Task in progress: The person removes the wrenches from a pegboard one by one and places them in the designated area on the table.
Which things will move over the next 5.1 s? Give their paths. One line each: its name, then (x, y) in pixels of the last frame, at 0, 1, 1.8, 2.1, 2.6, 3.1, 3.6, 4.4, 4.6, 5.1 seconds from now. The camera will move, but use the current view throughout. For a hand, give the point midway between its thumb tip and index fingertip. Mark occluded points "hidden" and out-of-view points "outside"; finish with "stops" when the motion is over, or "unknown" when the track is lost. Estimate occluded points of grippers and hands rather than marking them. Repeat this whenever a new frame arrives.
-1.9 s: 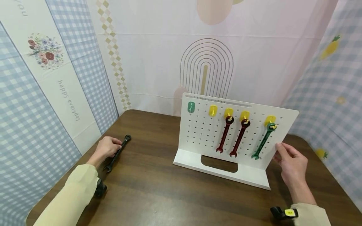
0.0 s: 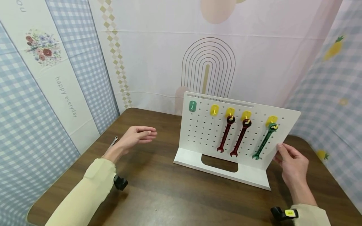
left hand: (154, 131) (174, 132) (187, 135) (190, 135) (195, 135) (202, 135) (205, 136) (214, 136) (215, 136) (219, 136)

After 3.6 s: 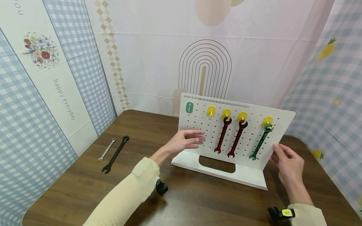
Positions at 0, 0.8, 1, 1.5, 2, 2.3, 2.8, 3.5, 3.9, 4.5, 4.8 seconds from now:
red combination wrench: (223, 135) (223, 135) (223, 135) (223, 135) (223, 135) (223, 135) (223, 135) (218, 143) (216, 147) (215, 150) (215, 151)
left hand: (203, 136) (211, 136) (213, 136) (217, 136) (220, 135) (221, 135) (221, 136) (219, 141) (218, 144) (219, 147) (220, 147)
right hand: (276, 143) (276, 143) (276, 143) (276, 143) (275, 143) (275, 143) (276, 146) (276, 154) stops

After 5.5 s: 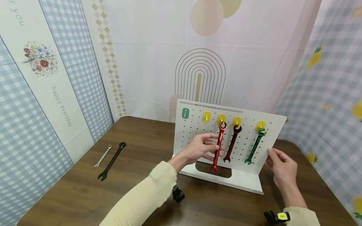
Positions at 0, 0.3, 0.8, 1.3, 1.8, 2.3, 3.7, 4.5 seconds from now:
red combination wrench: (218, 146) (219, 144) (218, 145) (216, 144) (213, 147) (208, 151) (189, 155) (180, 154)
left hand: (222, 142) (222, 141) (221, 141) (219, 140) (216, 142) (212, 145) (193, 150) (183, 151)

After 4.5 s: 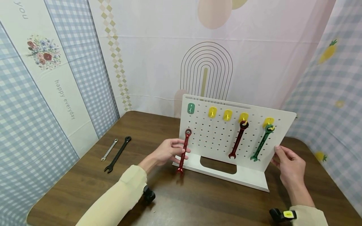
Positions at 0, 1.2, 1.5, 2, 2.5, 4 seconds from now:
red combination wrench: (184, 150) (178, 151) (176, 151) (170, 152) (166, 153) (155, 154)
left hand: (188, 147) (181, 148) (179, 147) (174, 147) (170, 148) (158, 148)

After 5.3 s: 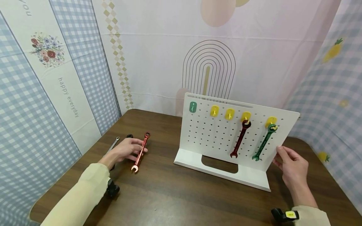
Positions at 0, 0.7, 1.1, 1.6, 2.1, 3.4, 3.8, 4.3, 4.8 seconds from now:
red combination wrench: (141, 152) (136, 152) (133, 153) (132, 154) (131, 154) (129, 154) (128, 153) stops
left hand: (144, 145) (139, 145) (138, 146) (136, 147) (135, 148) (134, 149) (132, 149) (128, 143) unknown

